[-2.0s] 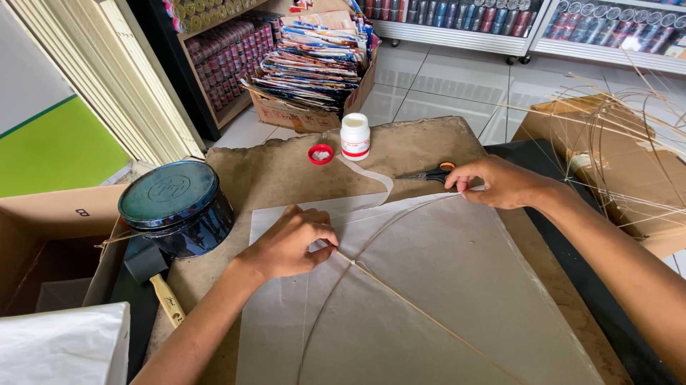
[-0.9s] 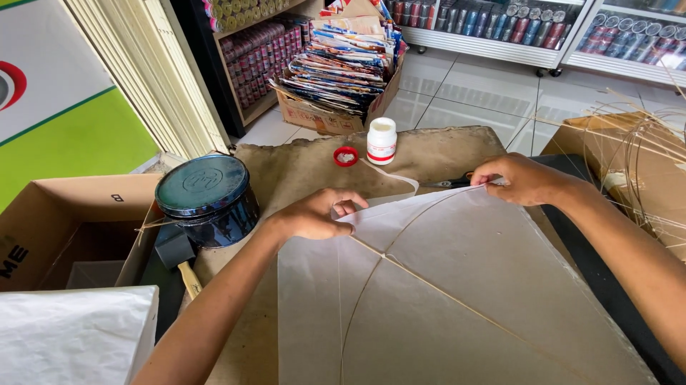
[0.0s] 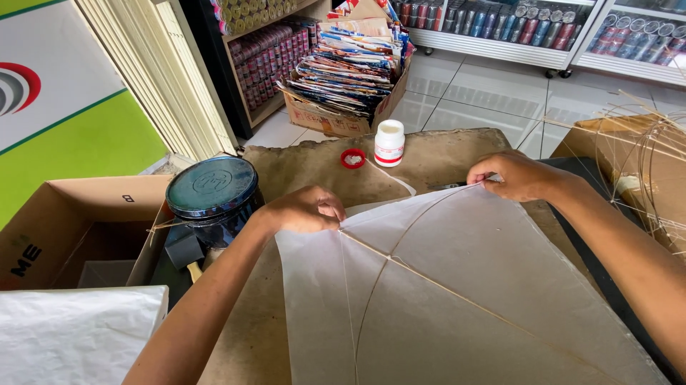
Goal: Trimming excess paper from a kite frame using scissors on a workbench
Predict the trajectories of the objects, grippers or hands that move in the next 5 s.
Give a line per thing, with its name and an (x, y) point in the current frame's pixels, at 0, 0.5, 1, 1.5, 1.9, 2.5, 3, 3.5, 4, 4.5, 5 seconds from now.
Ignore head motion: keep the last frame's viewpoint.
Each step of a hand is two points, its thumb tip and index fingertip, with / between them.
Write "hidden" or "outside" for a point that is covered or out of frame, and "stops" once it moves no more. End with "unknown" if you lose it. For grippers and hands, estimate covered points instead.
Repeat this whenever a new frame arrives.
white paper kite with bamboo frame: (452, 292) (459, 286) (464, 295) (462, 298) (459, 300) (456, 302) (458, 303) (448, 300) (444, 298) (433, 289) (440, 271)
black-handled scissors: (454, 185) (454, 185) (454, 185) (454, 185) (468, 185) (471, 152) (420, 161) (393, 166) (383, 173) (312, 104) (352, 113)
left hand: (337, 225)/(346, 225) (345, 240)/(346, 235) (350, 247)/(356, 238) (354, 241)/(361, 239) (355, 248)/(364, 241) (351, 254)/(359, 245) (351, 254)/(357, 246) (349, 252)/(355, 245) (350, 255)/(354, 245) (350, 245)/(353, 240) (334, 225)/(342, 221)
right hand: (481, 185)/(470, 189) (479, 178)/(469, 183) (483, 186)/(474, 184) (489, 188)/(479, 180) (487, 193)/(471, 179) (486, 163)/(475, 147) (413, 183)/(419, 156) (400, 182)/(394, 160) (401, 194)/(393, 165) (319, 126)/(317, 104) (341, 138)/(350, 117)

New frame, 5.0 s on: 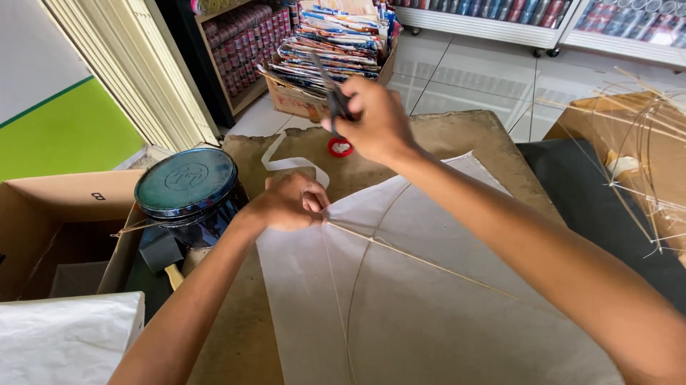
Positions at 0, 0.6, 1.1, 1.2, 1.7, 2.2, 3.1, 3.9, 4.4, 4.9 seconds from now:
white paper kite with bamboo frame: (434, 265) (422, 255) (425, 253) (429, 249) (436, 240) (436, 244) (439, 241) stops
black-handled scissors: (336, 98) (426, 225) (424, 226) (428, 222) (442, 211) (433, 216) (438, 214) (446, 221) (440, 232) (442, 243)
left hand: (321, 221)/(330, 215) (317, 210)/(325, 201) (317, 212)/(324, 204) (317, 215)/(324, 208) (328, 221)/(331, 212) (330, 215)/(334, 198) (324, 219)/(335, 210) (339, 215)/(346, 207) (378, 314)/(385, 310) (383, 304)/(395, 312)
right hand: (325, 126)/(335, 102) (433, 249)/(427, 221) (440, 246)/(431, 227) (444, 243)/(434, 224) (455, 230)/(445, 208) (451, 235)/(439, 216) (451, 235)/(439, 213) (457, 244)/(447, 217) (448, 257)/(443, 234) (431, 267)/(436, 259)

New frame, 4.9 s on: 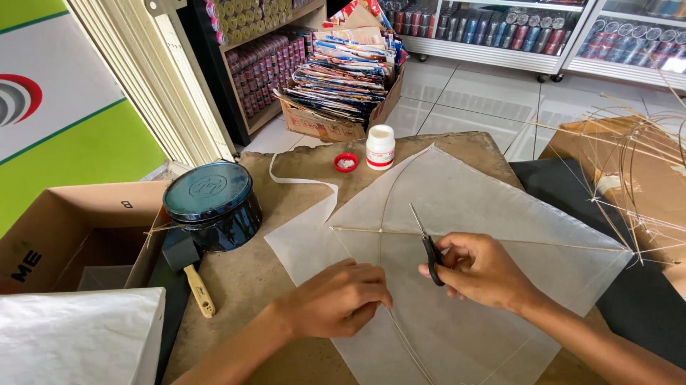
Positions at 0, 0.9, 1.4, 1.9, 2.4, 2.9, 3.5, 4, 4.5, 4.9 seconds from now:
black-handled scissors: (429, 246) (433, 254) (429, 261) (427, 262) (438, 267) (447, 241) (460, 220) (465, 224) stops
left hand: (375, 301)/(386, 309) (400, 368)/(377, 357) outside unknown
right hand: (420, 269)/(426, 263) (424, 277)/(435, 278) (420, 283)/(427, 282) (420, 285)/(428, 283) (433, 291)/(438, 285) (447, 266)/(446, 242) (470, 239)/(462, 218) (480, 241)/(467, 218) stops

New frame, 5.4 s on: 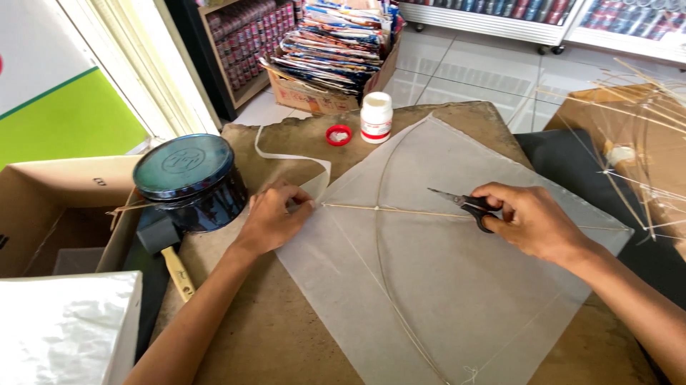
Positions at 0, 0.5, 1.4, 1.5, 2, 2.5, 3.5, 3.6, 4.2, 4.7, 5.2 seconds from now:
left hand: (310, 202)/(311, 207) (327, 204)/(325, 201) (331, 215)/(330, 210) (329, 216)/(330, 212) (329, 222)/(331, 216) (325, 224)/(328, 222) (320, 226)/(324, 226) (320, 226)/(324, 226) (318, 232)/(322, 232) (320, 232)/(320, 234) (326, 233)/(329, 234)
right hand: (485, 220)/(473, 200) (487, 225)/(469, 201) (487, 228)/(469, 207) (488, 228)/(470, 207) (488, 228)/(471, 210) (489, 227)/(470, 208) (476, 232)/(462, 207) (476, 232)/(464, 207) (483, 233)/(469, 213) (489, 227)/(469, 212) (496, 222)/(480, 202)

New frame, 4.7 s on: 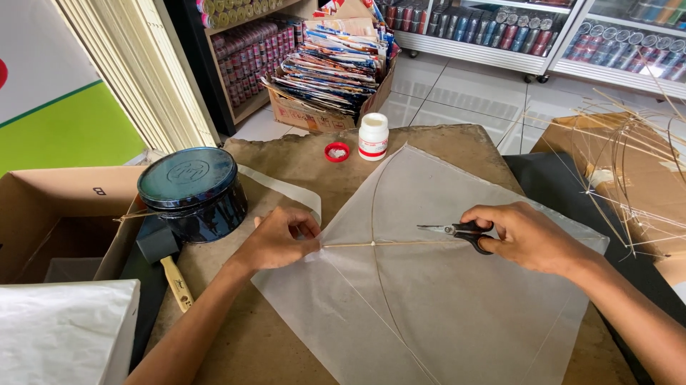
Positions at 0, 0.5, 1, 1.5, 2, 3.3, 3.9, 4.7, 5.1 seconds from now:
white paper kite with bamboo frame: (426, 257) (428, 252) (435, 243) (421, 234) (409, 231) (402, 220) (395, 226) (394, 225) (391, 236)
black-handled scissors: (459, 230) (468, 224) (479, 218) (467, 208) (449, 202) (428, 182) (411, 181) (415, 196) (421, 218)
left hand: (318, 245)/(318, 246) (324, 246)/(327, 247) (329, 238)/(333, 234) (310, 235)/(312, 227) (303, 225)/(314, 226) (238, 179)/(328, 181) (266, 170)/(334, 168) (280, 162)/(333, 160) (309, 171)/(313, 183)
right hand: (480, 243)/(461, 228) (487, 238)/(471, 219) (500, 231)/(483, 210) (488, 221)/(471, 200) (466, 211)/(449, 188) (449, 175)/(427, 167) (430, 174)/(411, 167) (420, 223)/(415, 192) (429, 241)/(424, 216)

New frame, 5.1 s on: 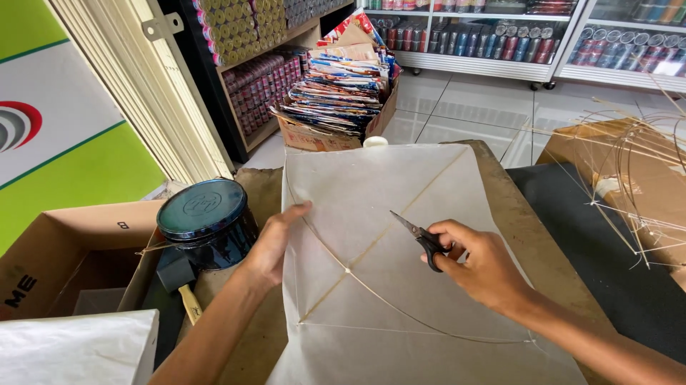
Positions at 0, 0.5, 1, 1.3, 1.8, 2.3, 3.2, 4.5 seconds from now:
white paper kite with bamboo frame: (397, 257) (394, 252) (391, 250) (391, 238) (391, 230) (387, 221) (371, 196) (369, 213)
black-handled scissors: (424, 238) (479, 198) (513, 190) (517, 223) (534, 233) stops
left hand: (313, 198)/(320, 209) (317, 202)/(306, 187) (307, 204)/(298, 190) (299, 204)/(292, 184) (297, 201)/(289, 183) (290, 199)/(280, 180) (269, 209)/(256, 197) (242, 162)/(218, 161)
right hand: (435, 260)/(428, 235) (480, 219)/(483, 196) (500, 205)/(512, 204) (518, 233)/(523, 214) (516, 179)/(511, 191) (494, 232)/(487, 212) (463, 164)/(465, 154) (447, 158)/(442, 149)

